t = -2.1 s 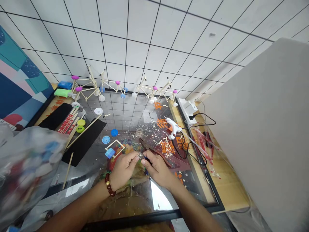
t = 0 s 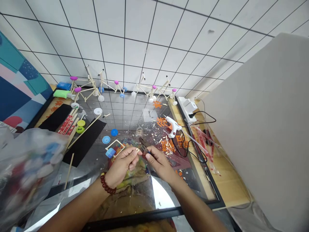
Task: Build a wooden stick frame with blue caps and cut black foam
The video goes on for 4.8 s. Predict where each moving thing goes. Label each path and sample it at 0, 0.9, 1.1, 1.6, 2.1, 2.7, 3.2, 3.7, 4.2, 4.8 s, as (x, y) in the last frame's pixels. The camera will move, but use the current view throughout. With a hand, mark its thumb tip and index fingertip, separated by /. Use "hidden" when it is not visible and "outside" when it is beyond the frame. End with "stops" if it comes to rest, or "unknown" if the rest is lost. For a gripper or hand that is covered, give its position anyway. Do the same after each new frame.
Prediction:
pair of short wooden sticks: (137, 151) (133, 154) (135, 155) (137, 157) (136, 157) (136, 156) (136, 157) (139, 157) (137, 157) (143, 165)
blue-handled snips: (146, 153) (189, 167) (191, 172) (183, 178) stops
left hand: (139, 150)/(141, 156) (137, 149)/(137, 147) (138, 151)/(137, 148) (139, 154)/(140, 148) (139, 154)/(139, 150) (138, 153)/(138, 150) (139, 154)/(138, 150) (142, 157)/(141, 155) (141, 157)/(139, 155) (147, 163)/(148, 163)
right hand: (146, 155)/(144, 157) (187, 167)/(185, 161) (185, 167)/(186, 161) (138, 168)/(143, 164) (138, 168)/(146, 163) (141, 168)/(142, 166) (142, 168)/(141, 167) (143, 167)/(142, 166) (143, 168)/(140, 168) (155, 157)/(156, 158)

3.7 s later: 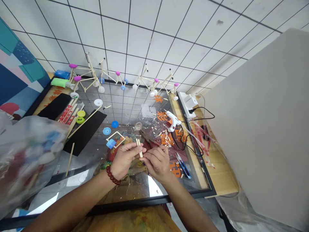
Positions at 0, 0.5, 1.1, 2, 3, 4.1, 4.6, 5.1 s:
pair of short wooden sticks: (140, 148) (138, 147) (143, 155) (145, 158) (145, 152) (147, 156) (141, 147) (141, 146)
blue-handled snips: (183, 167) (183, 167) (183, 167) (183, 167) (183, 167) hidden (184, 164) (150, 150)
left hand: (144, 147)/(142, 146) (142, 147)/(140, 146) (148, 153)/(148, 153) (152, 157)/(150, 158) (149, 153)/(148, 156) (148, 154)/(147, 159) (143, 147)/(144, 151) (143, 147)/(144, 150)
right hand: (143, 157)/(143, 156) (144, 158)/(141, 158) (155, 148)/(157, 149) (147, 152)/(147, 152) (151, 149)/(149, 151) (164, 148)/(161, 150) (185, 164)/(185, 165) (152, 155)/(147, 145)

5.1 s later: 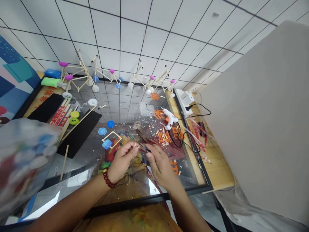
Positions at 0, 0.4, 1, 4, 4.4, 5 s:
pair of short wooden sticks: (137, 146) (138, 149) (142, 154) (133, 143) (130, 141) (133, 148)
blue-handled snips: (146, 150) (145, 156) (150, 163) (168, 162) stops
clear plastic bag of bottle caps: (27, 159) (27, 159) (27, 159) (223, 146) (222, 148) (222, 148)
left hand: (138, 146)/(140, 149) (140, 150)/(139, 155) (144, 156)/(142, 159) (136, 147)/(137, 146) (135, 145)/(137, 144) (140, 150)/(139, 152)
right hand: (148, 154)/(144, 145) (144, 157)/(142, 160) (149, 163)/(147, 164) (238, 132)/(261, 128) (141, 144)/(140, 136) (136, 147)/(132, 143)

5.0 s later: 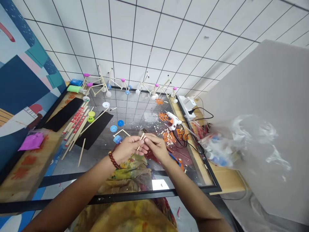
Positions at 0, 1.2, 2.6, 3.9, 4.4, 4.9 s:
pair of short wooden sticks: (141, 140) (140, 150) (138, 147) (140, 149) (139, 147) (143, 152)
left hand: (148, 141)/(147, 145) (146, 151)/(148, 152) (143, 146)/(145, 146) (146, 149)/(146, 149) (145, 148)/(146, 149) (149, 154)/(149, 156)
right hand: (144, 140)/(141, 137) (140, 163)/(138, 137) (138, 157)/(144, 135) (138, 163)/(141, 135) (138, 161)/(143, 133) (143, 148)/(142, 146)

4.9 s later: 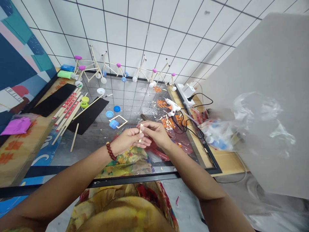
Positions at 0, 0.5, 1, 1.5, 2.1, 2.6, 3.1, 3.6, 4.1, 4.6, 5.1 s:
pair of short wooden sticks: (141, 133) (139, 131) (139, 131) (136, 128) (135, 130) (136, 130) (135, 130) (139, 128) (139, 128) (140, 130) (140, 134)
blue-handled snips: (173, 143) (173, 143) (173, 143) (172, 143) (172, 143) (173, 144) (158, 124) (147, 126) (149, 131) (149, 132) (149, 134)
left hand: (147, 134)/(148, 138) (145, 130)/(145, 133) (145, 129)/(147, 130) (141, 126)/(140, 126) (141, 128)/(141, 128) (141, 128)/(142, 124) (141, 128)/(141, 127) (142, 128)/(143, 132) (139, 129)/(143, 133) (141, 132)/(140, 140) (144, 134)/(139, 141)
right hand: (141, 128)/(140, 128) (136, 144)/(138, 116) (136, 140)/(135, 122) (154, 134)/(160, 125) (178, 142)/(177, 142) (172, 147)/(176, 150) (153, 124)/(152, 118) (148, 129)/(143, 126) (145, 133)/(144, 136) (145, 136)/(147, 137) (145, 137)/(145, 140)

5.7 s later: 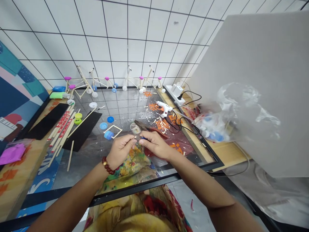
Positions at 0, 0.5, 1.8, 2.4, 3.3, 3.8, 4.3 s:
pair of short wooden sticks: (134, 139) (133, 141) (129, 138) (129, 133) (130, 130) (128, 130) (127, 131)
left hand: (137, 139)/(136, 147) (136, 140)/(138, 148) (132, 133)/(130, 131) (135, 135)/(135, 131) (130, 130)/(135, 131) (130, 132)/(133, 130) (128, 131)/(132, 132)
right hand: (139, 141)/(141, 145) (139, 143)/(144, 148) (132, 150)/(138, 133) (138, 137)/(140, 132) (158, 124)/(162, 125) (148, 133)/(155, 127) (147, 133)/(154, 137)

